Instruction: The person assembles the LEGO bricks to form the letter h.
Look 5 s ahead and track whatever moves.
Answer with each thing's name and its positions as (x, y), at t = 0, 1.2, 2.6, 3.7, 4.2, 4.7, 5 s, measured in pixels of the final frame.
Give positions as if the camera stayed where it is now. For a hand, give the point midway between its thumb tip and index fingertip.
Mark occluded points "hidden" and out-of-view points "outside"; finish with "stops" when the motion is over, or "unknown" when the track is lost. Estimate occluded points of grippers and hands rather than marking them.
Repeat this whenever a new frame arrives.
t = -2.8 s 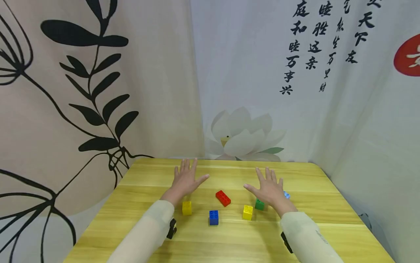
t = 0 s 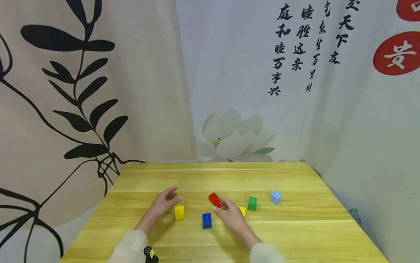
yellow square brick: (179, 213) (179, 213) (181, 207) (197, 203) (202, 204) (204, 208) (205, 211)
left hand: (175, 192) (174, 209) (176, 205) (192, 201) (197, 203) (199, 207) (200, 209)
right hand: (212, 202) (204, 216) stops

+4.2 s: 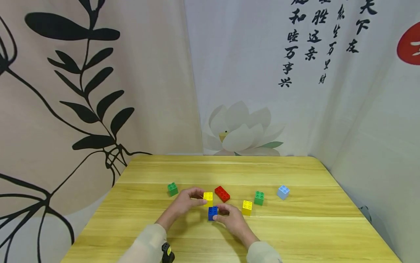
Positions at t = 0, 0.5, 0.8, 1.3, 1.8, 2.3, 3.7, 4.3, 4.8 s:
yellow square brick: (208, 199) (210, 202) (211, 205) stops
left hand: (203, 197) (206, 201) (206, 203) stops

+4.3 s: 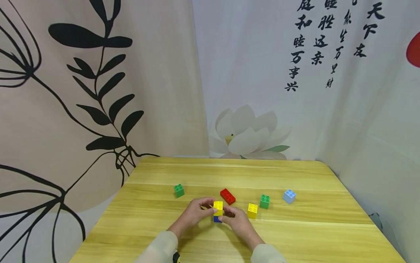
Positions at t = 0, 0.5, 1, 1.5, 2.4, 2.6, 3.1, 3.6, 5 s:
left hand: (213, 205) (213, 205) (211, 203) (208, 202) (205, 194) (205, 187) (216, 174) (237, 179) (247, 207)
right hand: (216, 212) (216, 212) (216, 211) (216, 211) (219, 204) (221, 198) (241, 181) (259, 180) (264, 197)

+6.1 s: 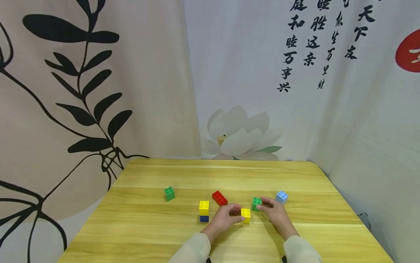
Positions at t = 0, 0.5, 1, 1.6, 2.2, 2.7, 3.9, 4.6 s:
green square brick: (257, 204) (255, 201) (251, 200) (248, 205) (247, 209) stops
right hand: (255, 202) (254, 199) (250, 198) (246, 203) (244, 207) stops

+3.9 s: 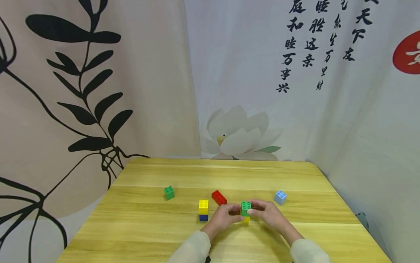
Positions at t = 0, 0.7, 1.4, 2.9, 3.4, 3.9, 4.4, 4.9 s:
left hand: (240, 213) (240, 212) (240, 212) (239, 204) (237, 189) (222, 177) (207, 176) (198, 180)
right hand: (243, 206) (243, 206) (243, 205) (244, 204) (248, 195) (248, 185) (241, 176) (225, 176)

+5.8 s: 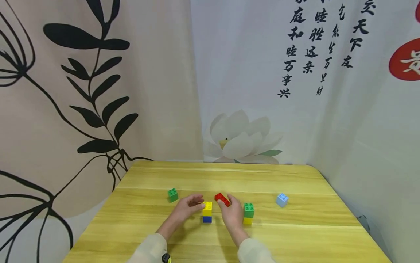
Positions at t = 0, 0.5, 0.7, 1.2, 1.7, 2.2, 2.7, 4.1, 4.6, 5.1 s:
yellow square brick: (207, 209) (207, 209) (207, 208) (207, 208) (207, 208) (207, 208) (207, 209) (222, 208) (229, 209) (234, 209)
dark blue square brick: (207, 219) (207, 219) (207, 219) (207, 220) (207, 219) (207, 219) (207, 219) (221, 218) (228, 219) (232, 220)
red rectangular brick: (222, 199) (222, 200) (222, 199) (221, 199) (221, 199) (218, 196) (216, 189) (247, 181) (249, 187) (250, 190)
left hand: (200, 200) (200, 202) (201, 203) (202, 204) (202, 205) (202, 205) (202, 205) (216, 205) (223, 206) (227, 206)
right hand: (220, 197) (222, 201) (221, 201) (221, 203) (220, 203) (218, 199) (216, 191) (248, 183) (249, 188) (250, 190)

